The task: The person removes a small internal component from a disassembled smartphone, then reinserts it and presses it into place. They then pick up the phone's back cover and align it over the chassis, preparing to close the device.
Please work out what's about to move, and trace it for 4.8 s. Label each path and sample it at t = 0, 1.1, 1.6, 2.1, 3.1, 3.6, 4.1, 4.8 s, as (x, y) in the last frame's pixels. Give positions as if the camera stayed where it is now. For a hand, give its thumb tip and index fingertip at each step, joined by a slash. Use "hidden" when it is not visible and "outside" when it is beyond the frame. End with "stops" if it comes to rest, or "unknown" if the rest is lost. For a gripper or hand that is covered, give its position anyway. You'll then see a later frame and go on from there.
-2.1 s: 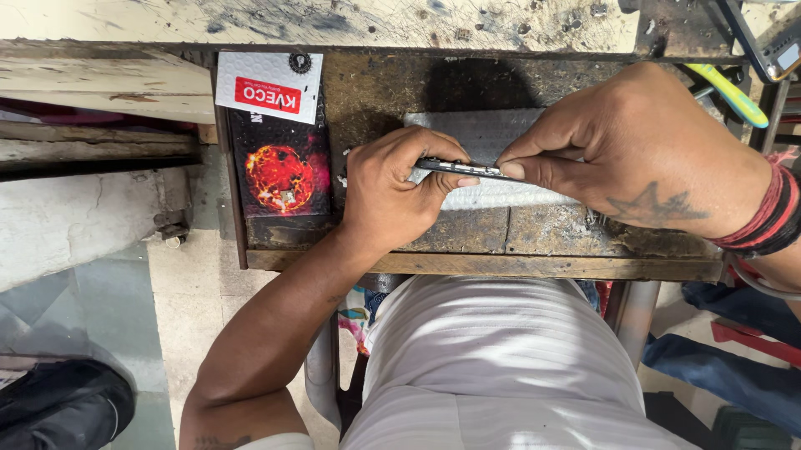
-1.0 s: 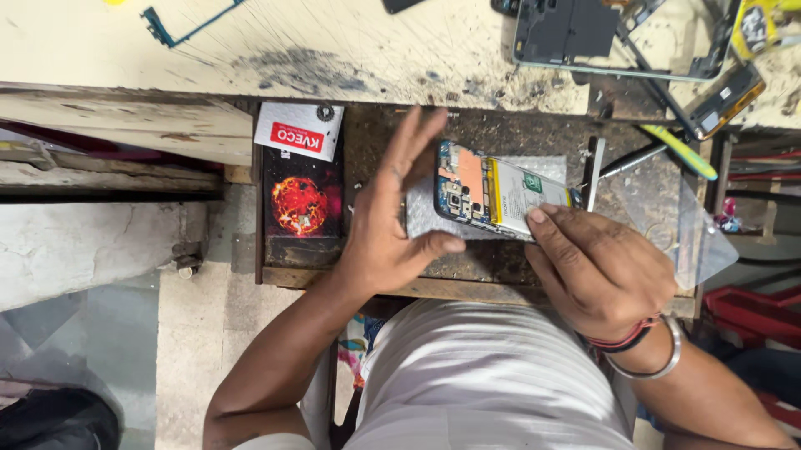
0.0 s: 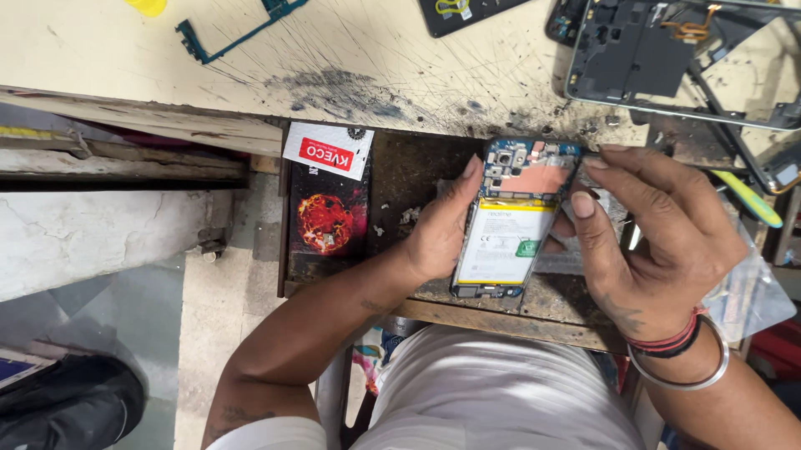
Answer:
opened smartphone chassis with battery: (513, 220) (530, 234) (526, 239) (521, 244) (515, 249) (514, 251) (508, 255) (513, 278)
blue motherboard with copper shield: (531, 169) (548, 190) (542, 195) (538, 197) (532, 198) (533, 203) (529, 205) (546, 238)
small square camera module: (503, 159) (523, 179) (515, 184) (519, 188) (517, 189) (516, 194) (523, 197) hidden
left hand: (470, 158)/(549, 180) (493, 179)/(563, 192) (483, 185)/(557, 188) (488, 191)/(555, 197) (485, 196)/(546, 202) (485, 200)/(541, 201) (494, 202)/(540, 222) (518, 209)/(574, 254)
right hand: (576, 189)/(598, 170) (586, 200)/(611, 178) (566, 229)/(581, 213) (558, 230)/(572, 221) (532, 228)/(545, 222) (529, 241)/(544, 234) (524, 240)/(539, 232) (564, 242)/(552, 226)

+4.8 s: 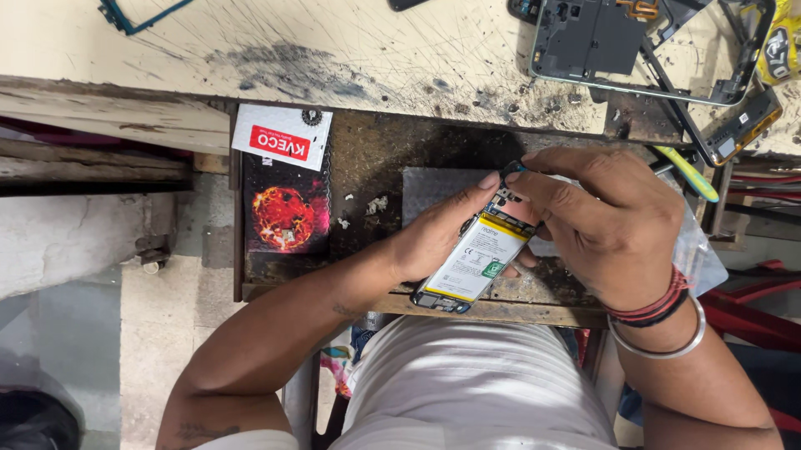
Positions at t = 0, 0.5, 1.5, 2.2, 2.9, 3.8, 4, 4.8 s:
opened smartphone chassis with battery: (482, 244) (482, 253) (482, 253) (484, 245) (482, 236) (487, 226) (484, 224) (480, 221)
blue motherboard with copper shield: (513, 199) (525, 214) (527, 211) (531, 204) (527, 195) (521, 176) (510, 173) (502, 175)
small square camera module: hidden hidden hidden (557, 201) (599, 96) (566, 41) stops
left hand: (482, 175)/(539, 219) (490, 179)/(546, 212) (496, 177)/(549, 224) (500, 179)/(544, 220) (484, 175)/(547, 198) (471, 161)/(546, 180) (460, 161)/(534, 176) (456, 166)/(522, 152)
right hand: (533, 196)/(521, 178) (544, 192)/(523, 175) (549, 196)/(535, 178) (578, 197)/(583, 189) (621, 101)/(622, 91) (577, 169)/(586, 155) (559, 185)/(565, 167) (552, 183)/(552, 169)

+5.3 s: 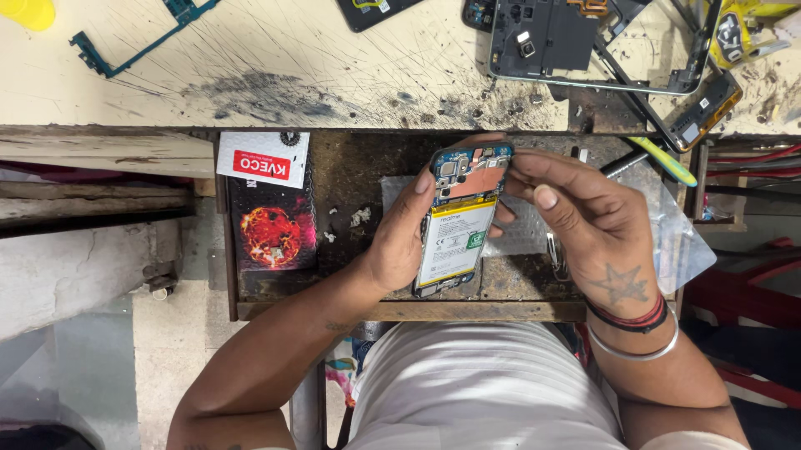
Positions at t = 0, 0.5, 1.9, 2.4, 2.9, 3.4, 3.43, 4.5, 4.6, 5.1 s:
left hand: (420, 174)/(489, 143) (421, 186)/(481, 143) (428, 204)/(485, 151) (425, 204)/(481, 146) (430, 202)/(486, 150) (418, 188)/(482, 144) (417, 187)/(481, 143) (424, 192)/(481, 144) (424, 194)/(481, 148) (430, 199)/(488, 155)
right hand: (537, 195)/(526, 163) (535, 194)/(513, 154) (529, 197)/(508, 171) (528, 197)/(512, 164) (499, 190)/(514, 166) (520, 192)/(535, 192) (523, 193)/(538, 192) (504, 202)/(509, 157) (504, 202)/(510, 157) (507, 201)/(521, 160)

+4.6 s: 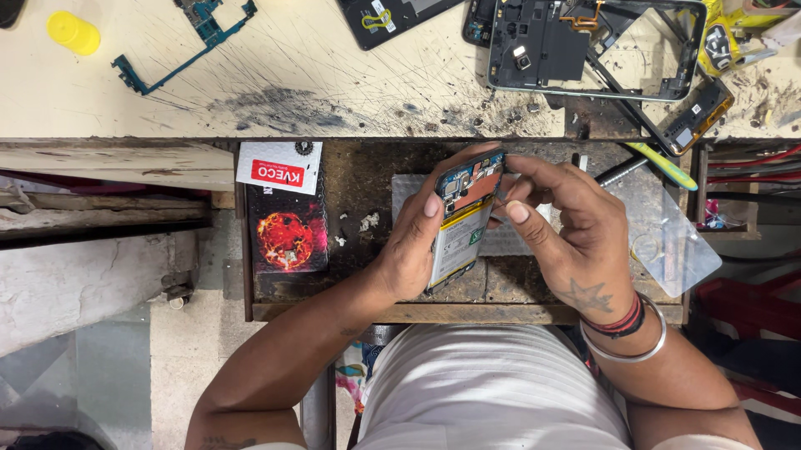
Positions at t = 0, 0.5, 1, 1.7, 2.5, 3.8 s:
blue motherboard with copper shield: (473, 183) (479, 190) (479, 189) (473, 185) (482, 191) (484, 197)
left hand: (430, 196)/(485, 154) (436, 202)/(492, 162) (437, 201)/(492, 161) (431, 192)/(486, 154) (442, 198)/(499, 165) (448, 195)/(500, 168)
right hand: (508, 206)/(513, 163) (511, 205)/(524, 166) (518, 209)/(527, 175) (511, 204)/(514, 167) (514, 175)/(533, 166) (515, 178)/(537, 170)

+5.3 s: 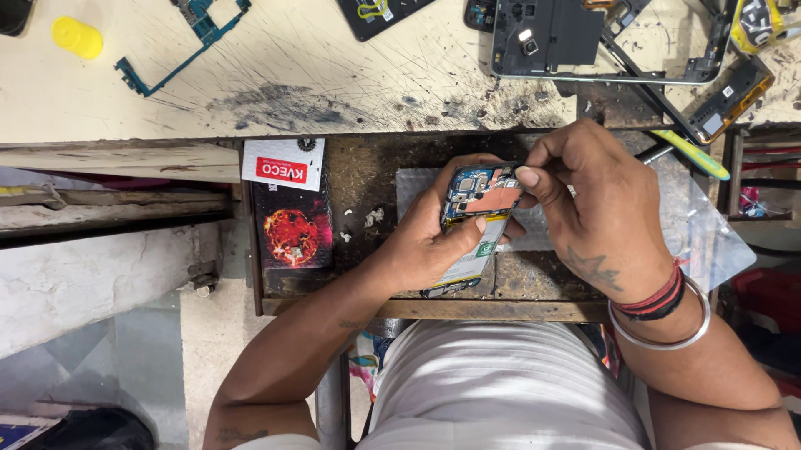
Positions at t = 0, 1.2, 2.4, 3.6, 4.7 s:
blue motherboard with copper shield: (486, 191) (486, 187) (477, 181) (494, 185) (563, 150)
left hand: (487, 221)/(500, 165) (482, 219)/(494, 161) (493, 213)/(486, 145) (481, 238)/(496, 160) (472, 232)/(495, 170)
right hand: (523, 168)/(543, 162) (522, 169)/(543, 162) (497, 223)/(489, 174) (538, 207)/(517, 177) (572, 172)/(576, 134)

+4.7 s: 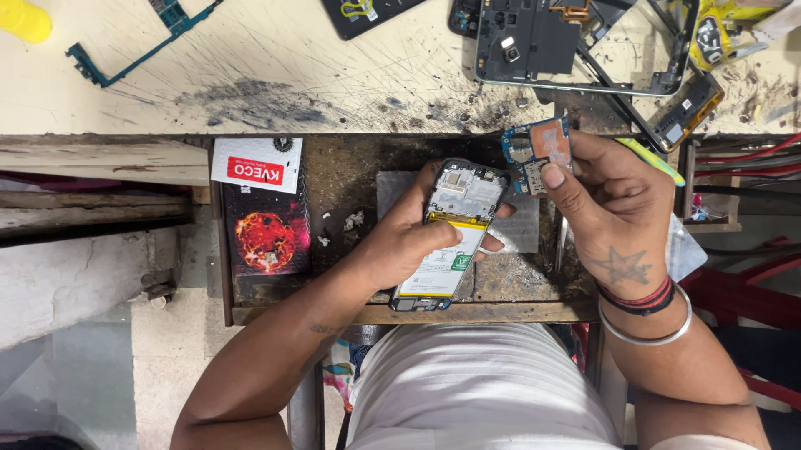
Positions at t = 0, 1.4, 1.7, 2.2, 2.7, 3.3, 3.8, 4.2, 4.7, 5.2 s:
opened smartphone chassis with battery: (448, 236) (452, 243) (454, 247) (462, 253) (461, 257) (460, 255) (451, 251) stops
blue motherboard with copper shield: (538, 153) (549, 170) (564, 171) (592, 173) (588, 171) (578, 181) (527, 204) (517, 207) (495, 205) (487, 217)
left hand: (452, 232)/(473, 172) (473, 232)/(482, 174) (473, 237)/(487, 180) (474, 252)/(489, 198) (468, 260)/(493, 202) (468, 254)/(493, 194) (471, 244)/(488, 184) (473, 242)/(485, 185) (472, 243)/(486, 182) (473, 242)/(482, 188)
right hand: (548, 173)/(550, 138) (563, 184)/(570, 162) (585, 180)/(581, 160) (590, 196)/(598, 177) (594, 188)/(599, 173) (576, 190)/(583, 170) (542, 212)/(548, 177) (533, 212)/(538, 199) (526, 216)/(532, 185) (520, 215)/(522, 203)

